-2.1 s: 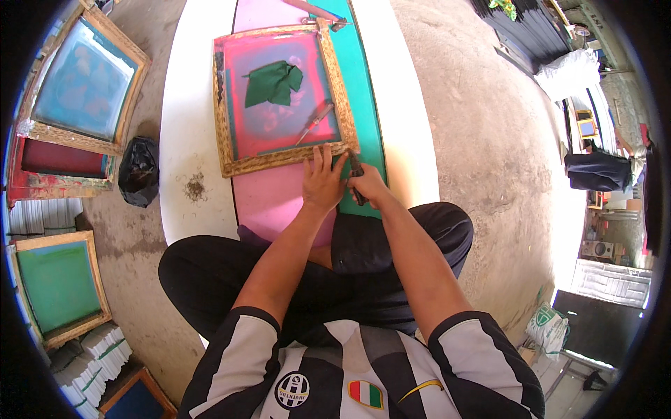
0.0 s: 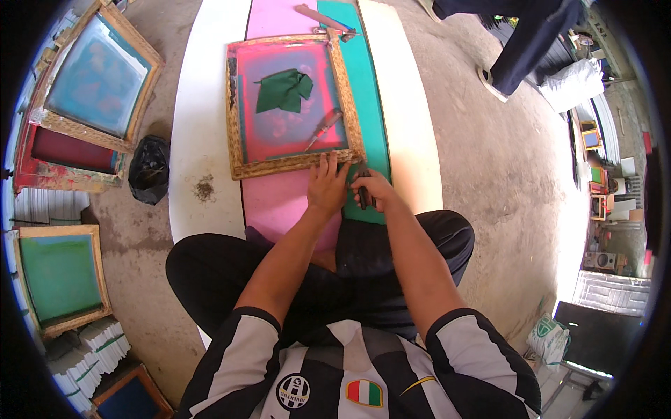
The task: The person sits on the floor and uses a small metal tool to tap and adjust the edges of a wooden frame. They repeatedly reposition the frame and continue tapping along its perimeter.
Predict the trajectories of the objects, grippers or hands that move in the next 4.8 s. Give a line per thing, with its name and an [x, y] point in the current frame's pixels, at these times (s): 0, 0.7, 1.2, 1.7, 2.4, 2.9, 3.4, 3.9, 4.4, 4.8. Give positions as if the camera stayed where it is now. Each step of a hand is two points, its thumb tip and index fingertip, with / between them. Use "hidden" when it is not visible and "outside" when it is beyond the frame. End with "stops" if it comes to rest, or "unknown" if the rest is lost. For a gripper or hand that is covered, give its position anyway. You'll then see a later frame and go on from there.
dark metal pliers: [363, 181] [363, 179] [367, 177] [371, 177] [361, 181] [368, 182] [374, 177] [368, 180] [373, 173] [375, 175]
left hand: [345, 180]/[348, 160] [326, 173]/[326, 173] [333, 173]/[330, 173] [333, 177]/[331, 176] [329, 177]/[328, 175] stops
right hand: [353, 184]/[355, 178] [354, 183]/[357, 182] [362, 178]/[366, 180] [363, 177]/[367, 178] [351, 180]/[351, 177] [358, 180]/[359, 180] [368, 169]/[361, 169] [362, 182]/[361, 178] [373, 178]/[373, 179] [371, 176]/[371, 180]

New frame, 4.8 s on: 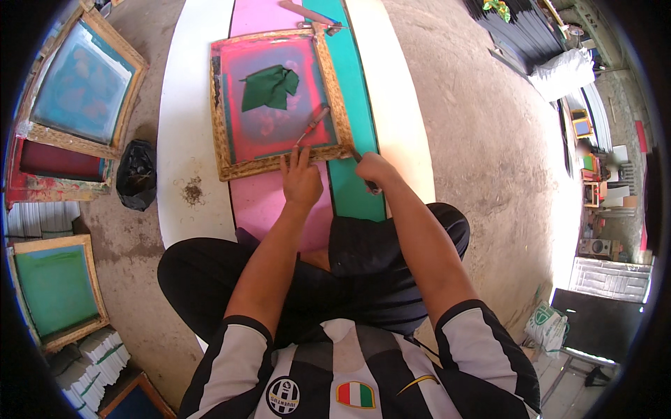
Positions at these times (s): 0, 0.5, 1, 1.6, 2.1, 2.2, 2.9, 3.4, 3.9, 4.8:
dark metal pliers: [364, 170] [349, 168] [359, 158] [371, 144] [362, 141] [362, 140] [353, 157] [356, 159] [355, 155] [350, 172]
left hand: [316, 172]/[313, 172] [260, 159]/[256, 160] [204, 173]/[196, 174] [335, 160]/[336, 147] [339, 157]/[337, 152] [339, 156]/[336, 153] [325, 165]/[325, 153] [332, 152]/[331, 151] [338, 157]/[334, 147] [317, 163]/[315, 143]
right hand: [360, 171]/[360, 175] [343, 174]/[344, 167] [357, 162]/[357, 161] [370, 154]/[372, 156] [366, 149]/[362, 150] [366, 149]/[362, 149] [360, 164]/[358, 172] [365, 167]/[361, 172] [364, 164]/[359, 167] [345, 177]/[351, 180]

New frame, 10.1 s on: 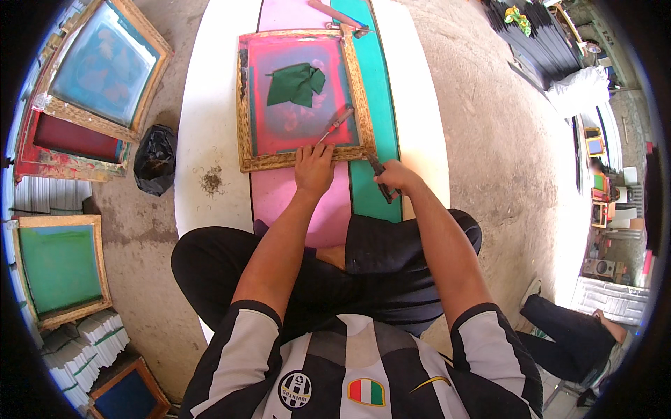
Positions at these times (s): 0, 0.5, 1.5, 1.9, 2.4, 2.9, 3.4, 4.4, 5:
dark metal pliers: [382, 176] [384, 166] [363, 176] [345, 187] [364, 180] [365, 177] [363, 174] [333, 180] [239, 187]
left hand: [332, 163]/[331, 145] [333, 163]/[332, 146] [338, 155]/[333, 144] [331, 162]/[328, 165] [314, 162]/[310, 167] [311, 160]/[305, 159] [313, 162]/[308, 160] [299, 145]/[294, 147] [218, 178]/[217, 186]
right hand: [374, 179]/[381, 183] [383, 172]/[388, 174] [361, 182]/[362, 184] [336, 191]/[340, 195] [353, 177]/[357, 181] [355, 173]/[359, 177] [360, 175]/[361, 180] [324, 178]/[327, 187] [239, 199]/[247, 199]

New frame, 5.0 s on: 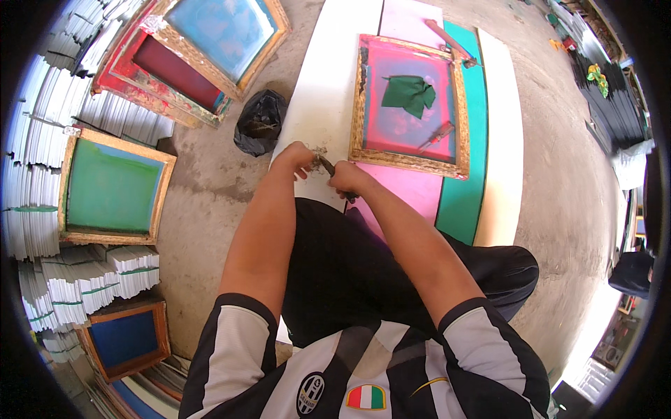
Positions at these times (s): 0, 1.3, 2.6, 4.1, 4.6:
dark metal pliers: [333, 173] [447, 184] [456, 182] [457, 188] [463, 192]
left hand: [315, 158]/[311, 165] [388, 171]/[381, 158] [383, 179]/[387, 152] [388, 180]/[389, 153] [391, 178]/[389, 152]
right hand: [331, 183]/[338, 186] [440, 182]/[440, 182] [461, 190]/[458, 189] [458, 192]/[456, 193] [460, 192]/[460, 197]

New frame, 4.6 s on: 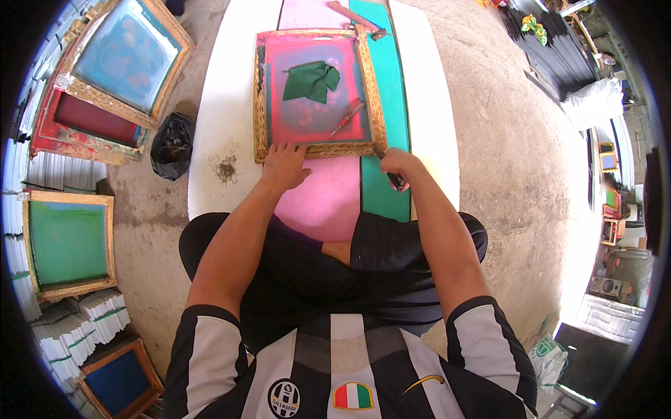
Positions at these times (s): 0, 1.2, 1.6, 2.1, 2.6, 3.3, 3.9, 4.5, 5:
dark metal pliers: [390, 168] [384, 176] [395, 169] [396, 164] [379, 158] stops
left hand: [308, 171]/[301, 144] [359, 176]/[368, 147] [372, 153]/[373, 146] [376, 155]/[377, 150] [359, 151]/[355, 152] [349, 156]/[348, 141] [346, 152]/[343, 150] [316, 148]/[308, 152] [323, 137]/[318, 141]
right hand: [385, 168]/[387, 174] [382, 180]/[385, 184] [393, 173]/[393, 177] [395, 169]/[395, 169] [378, 163]/[380, 162] stops

